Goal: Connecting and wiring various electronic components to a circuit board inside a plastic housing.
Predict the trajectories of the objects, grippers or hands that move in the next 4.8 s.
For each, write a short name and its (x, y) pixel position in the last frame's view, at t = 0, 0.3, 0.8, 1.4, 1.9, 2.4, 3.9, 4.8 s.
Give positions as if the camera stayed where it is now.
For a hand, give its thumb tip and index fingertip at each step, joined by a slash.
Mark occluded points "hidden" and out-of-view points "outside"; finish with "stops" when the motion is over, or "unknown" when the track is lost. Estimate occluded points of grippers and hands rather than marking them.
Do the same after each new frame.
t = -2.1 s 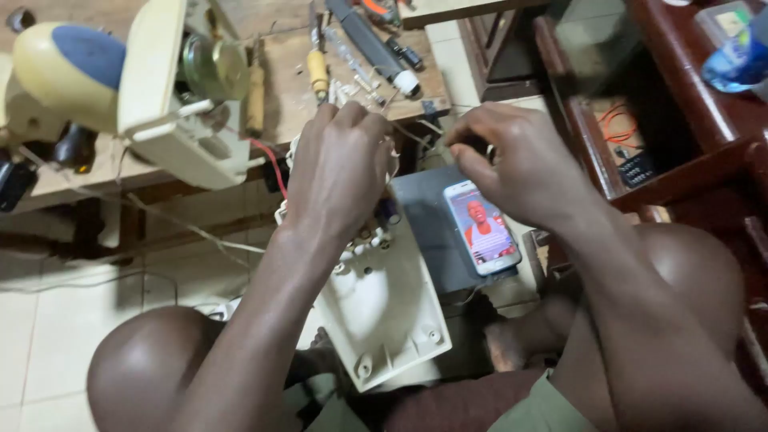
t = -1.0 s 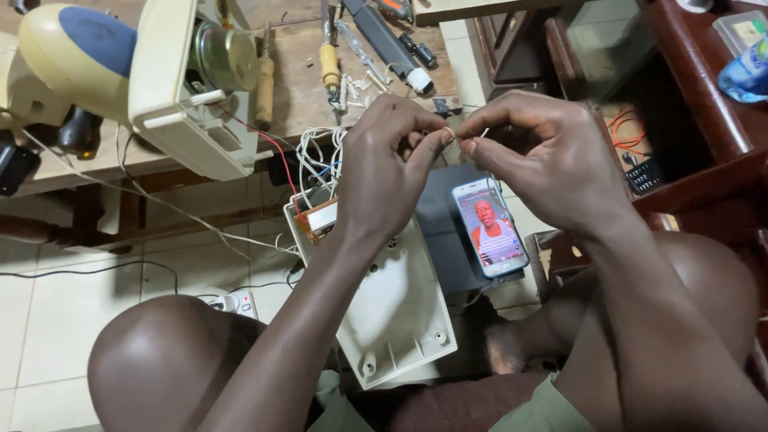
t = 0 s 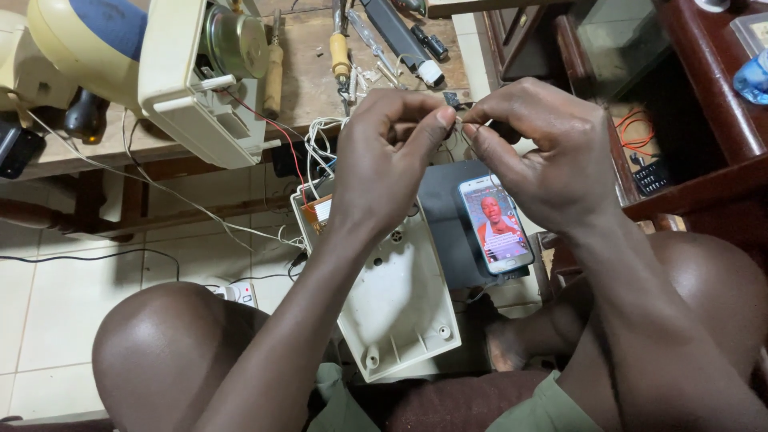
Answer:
thin knotted beige wire: (462, 127) (464, 135) (458, 144) stops
coiled white wire: (326, 137) (335, 135) (346, 131) (346, 131) (345, 132) (339, 132) (322, 135) (335, 135)
left hand: (445, 110)/(447, 112) (455, 125)/(461, 133) (448, 139)/(447, 128) (452, 140)/(456, 134) (453, 136)/(458, 135) (450, 138)/(452, 116) (449, 130)/(442, 114) (453, 145)/(452, 126)
right hand: (470, 121)/(467, 122) (468, 128)/(461, 126) (457, 133)/(456, 146) (460, 140)/(463, 138) (462, 143)/(466, 137) (461, 145)/(464, 137) (455, 135)/(462, 126) (463, 144)/(465, 146)

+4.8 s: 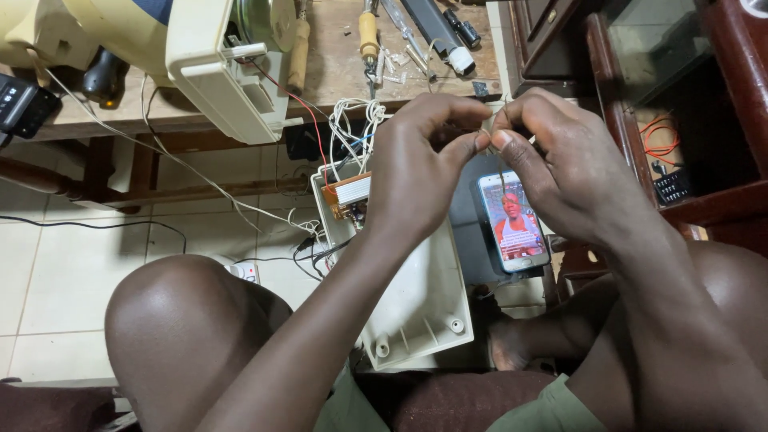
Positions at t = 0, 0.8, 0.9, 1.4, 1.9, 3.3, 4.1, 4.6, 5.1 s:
thin knotted beige wire: (493, 130) (490, 128) (488, 129) (501, 148) (496, 133) (492, 121) (537, 114) (549, 117) (556, 114)
coiled white wire: (366, 116) (364, 117) (364, 117) (362, 118) (366, 117) (359, 120) (348, 112) stops
left hand: (489, 136)/(490, 115) (484, 129)/(487, 154) (483, 134)/(486, 147) (486, 139)/(496, 133) (484, 132)/(489, 131) (488, 133)/(490, 139) (391, 102)/(412, 91) (410, 102)/(431, 89) (358, 96)/(366, 67)
right hand: (500, 135)/(500, 138) (501, 132)/(500, 133) (501, 133)/(500, 135) (503, 133)/(503, 147) (497, 136)/(503, 131) (500, 131)/(499, 125) (557, 97)/(550, 86) (569, 88)/(559, 86) (590, 77)/(572, 76)

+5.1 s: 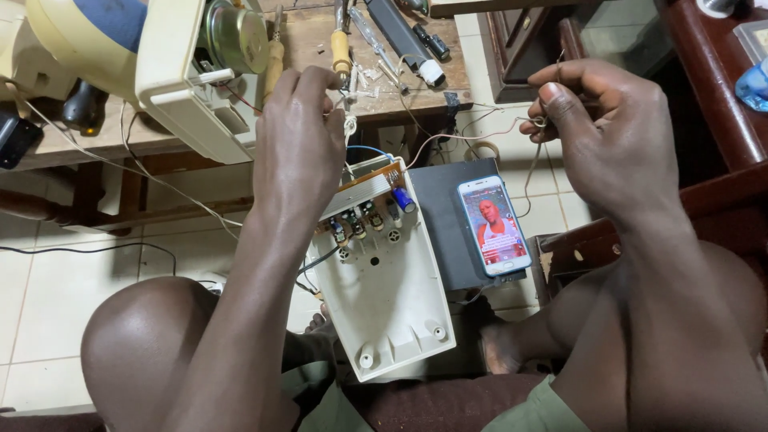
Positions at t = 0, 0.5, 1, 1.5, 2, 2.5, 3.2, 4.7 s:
thin knotted beige wire: (518, 121) (511, 123) (486, 140) (445, 140) (444, 138) (440, 137) (432, 136) (432, 127)
blue wire: (366, 148) (362, 143) (373, 112) (427, 132) (431, 133) (427, 130) (444, 149) (465, 168)
left hand: (329, 112)/(335, 84) (341, 149)/(345, 143) (396, 117)/(382, 109) (424, 132)/(432, 118) (433, 133)/(445, 116) (430, 132)/(437, 116) (413, 127)/(410, 105) (398, 221)/(382, 162)
right hand: (546, 84)/(530, 84) (531, 93)/(520, 89) (487, 110)/(487, 88) (443, 136)/(447, 124) (443, 132)/(447, 125) (437, 135)/(440, 125) (452, 133)/(454, 134) (449, 132)/(447, 132)

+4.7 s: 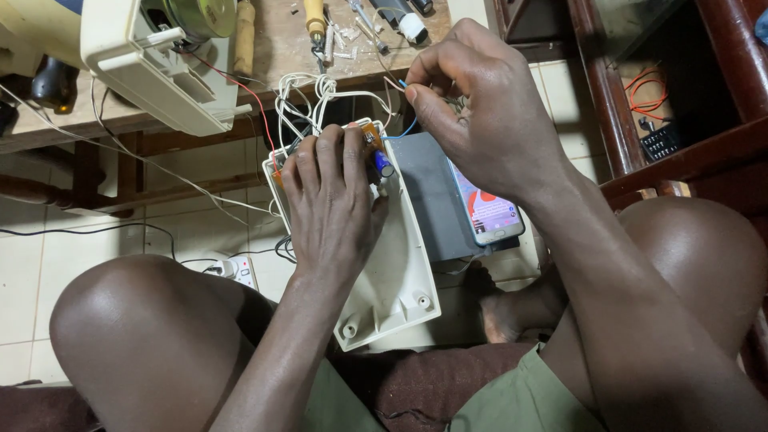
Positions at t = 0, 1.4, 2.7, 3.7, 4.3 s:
thin knotted beige wire: (396, 83) (390, 84) (394, 90) (391, 100) (392, 99)
left hand: (377, 191)/(353, 128) (376, 191)/(352, 129) (350, 138)/(370, 137) (369, 141)/(371, 134) (370, 130)/(366, 125)

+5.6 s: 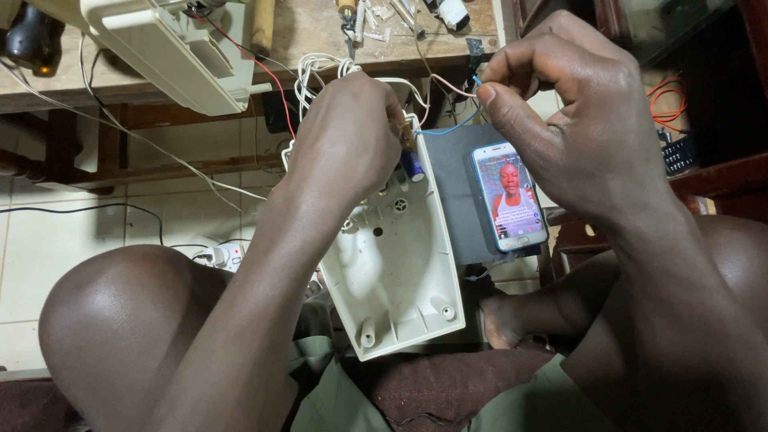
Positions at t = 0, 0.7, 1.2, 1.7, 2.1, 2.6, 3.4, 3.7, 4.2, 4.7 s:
blue wire: (468, 118) (465, 118) (467, 117) (467, 116) (469, 118) (468, 117) (465, 116) (463, 115) (462, 114) (453, 103)
left hand: (362, 142)/(401, 141) (381, 141)/(392, 131) (393, 127)/(402, 133) (391, 129)/(400, 134) (384, 132)/(396, 134) (436, 83)/(443, 58) (460, 88)/(468, 70) (458, 89)/(459, 73) (458, 88)/(458, 72) (443, 80)/(442, 68)
right hand: (486, 86)/(490, 87) (489, 85)/(489, 85) (489, 84)/(489, 86) (491, 86)/(490, 87) (491, 83)/(490, 87) (487, 84)/(489, 84) (469, 86)/(474, 93) (468, 91)/(470, 90) (463, 88)/(470, 90) (454, 108)/(457, 90)

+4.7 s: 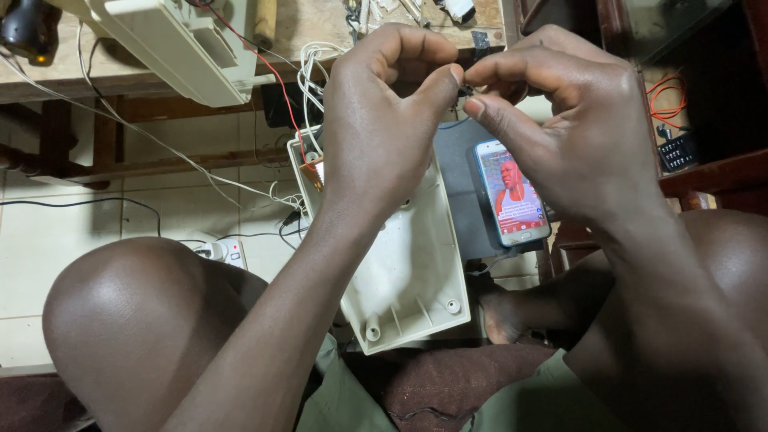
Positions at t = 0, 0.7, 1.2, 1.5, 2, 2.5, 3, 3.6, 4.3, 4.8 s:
blue wire: (463, 94) (467, 89) (447, 84) (450, 84) (449, 84) (451, 83) (452, 82) (449, 84) (450, 84) (443, 75)
left hand: (453, 70)/(452, 58) (462, 73)/(467, 53) (424, 49)/(417, 35) (433, 53)/(427, 39) (433, 55)/(434, 37) (432, 58)/(435, 47) (431, 54)/(434, 43) (432, 55)/(435, 47) (433, 53)/(435, 41) (419, 31)/(421, 17)
right hand: (464, 98)/(467, 80) (479, 81)/(480, 77) (445, 154)/(431, 137) (438, 151)/(442, 139) (438, 142)/(441, 149) (434, 147)/(409, 133) (415, 162)/(420, 135) (427, 153)/(446, 157) (435, 150)/(438, 151) (415, 171)/(432, 155)

